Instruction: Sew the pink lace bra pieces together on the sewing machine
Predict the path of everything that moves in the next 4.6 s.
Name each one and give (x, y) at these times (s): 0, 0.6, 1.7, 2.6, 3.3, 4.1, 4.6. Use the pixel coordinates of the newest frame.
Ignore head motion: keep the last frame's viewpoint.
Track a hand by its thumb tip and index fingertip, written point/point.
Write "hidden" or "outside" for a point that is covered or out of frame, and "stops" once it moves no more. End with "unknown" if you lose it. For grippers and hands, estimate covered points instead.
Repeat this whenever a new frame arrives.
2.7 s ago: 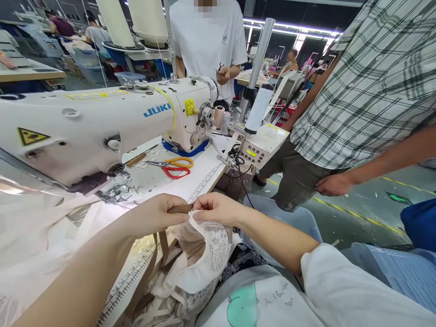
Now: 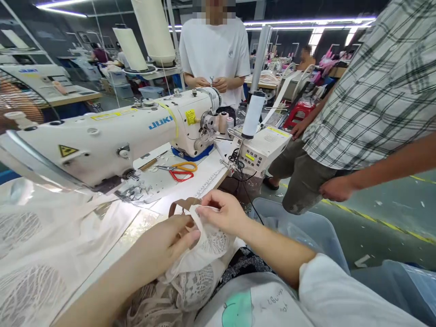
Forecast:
pink lace bra with brown straps: (204, 243) (224, 258) (218, 272) (216, 273) (218, 261) (230, 256) (232, 254)
left hand: (198, 230)/(191, 241) (200, 240)/(194, 258) (202, 243)/(193, 265) (202, 235)/(196, 256) (202, 234)/(198, 253) (220, 225)/(211, 223) (219, 220)/(214, 224)
right hand: (197, 211)/(202, 212) (233, 194)/(232, 190) (211, 216)/(213, 217) (201, 245)/(194, 246) (210, 217)/(216, 220) (224, 213)/(220, 214) (220, 218)/(213, 218)

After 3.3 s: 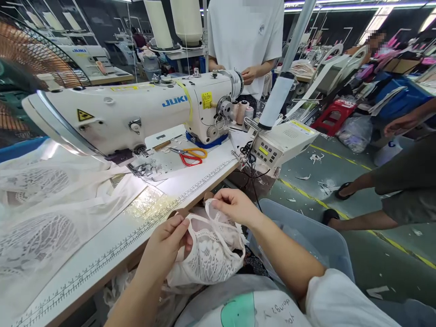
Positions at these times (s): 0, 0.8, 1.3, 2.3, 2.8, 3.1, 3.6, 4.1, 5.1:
pink lace bra with brown straps: (208, 250) (219, 248) (222, 247) (221, 255) (225, 245) (222, 242) (228, 249) stops
left hand: (195, 220)/(189, 237) (213, 214)/(207, 210) (214, 209)/(209, 212) (212, 222)/(201, 212) (220, 222)/(217, 225) (218, 221)/(216, 227) (221, 220)/(212, 225) (219, 219)/(208, 221) (224, 224)/(213, 223)
right hand: (208, 204)/(214, 209) (221, 203)/(218, 204) (216, 208)/(210, 206) (215, 224)/(217, 222) (219, 218)/(225, 217) (216, 218)/(222, 218) (217, 220)/(221, 220) (221, 226)/(220, 220) (219, 225)/(225, 223)

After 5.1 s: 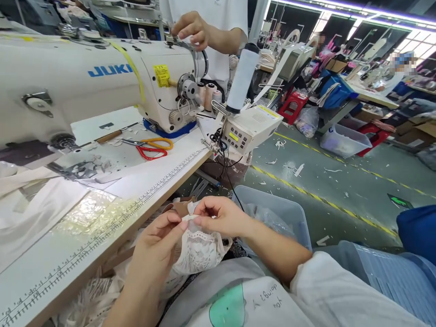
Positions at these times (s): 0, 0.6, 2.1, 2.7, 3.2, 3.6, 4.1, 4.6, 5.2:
pink lace bra with brown straps: (200, 248) (204, 240) (198, 251) (190, 256) (191, 258) (190, 260) (194, 264) stops
right hand: (188, 226)/(196, 221) (200, 218)/(199, 215) (186, 221)/(190, 225) (182, 222)/(178, 224) (176, 228)/(163, 229) (172, 224)/(174, 224) (169, 232)/(171, 232) (171, 229)/(179, 228) (173, 230)/(174, 228)

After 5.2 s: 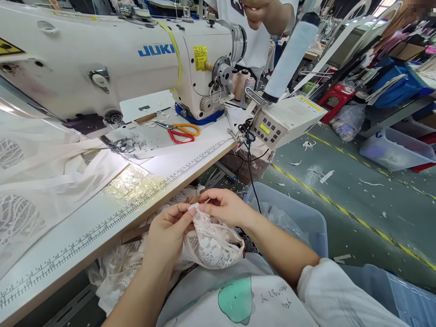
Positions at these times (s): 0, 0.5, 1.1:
right hand: (196, 209)/(196, 208) (197, 208)/(197, 205) (200, 213)/(209, 204)

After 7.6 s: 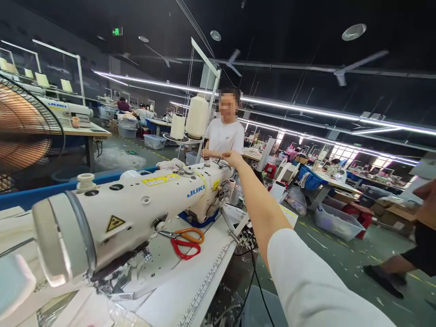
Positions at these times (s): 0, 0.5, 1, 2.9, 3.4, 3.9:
small shiny metal plate: hidden (223, 148) outside outside outside outside
right hand: (220, 152)/(222, 151) (225, 146)/(223, 145) (188, 312)/outside outside outside outside

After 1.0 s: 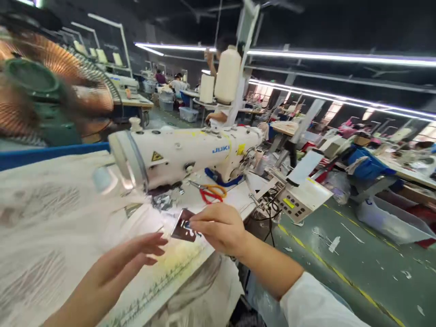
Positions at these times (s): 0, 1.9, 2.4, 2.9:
small shiny metal plate: (185, 225) (118, 256) (118, 251) (118, 252)
right hand: (203, 221)/(190, 225) (131, 247)/(139, 222) (109, 278)/(132, 224) (103, 296)/(127, 236)

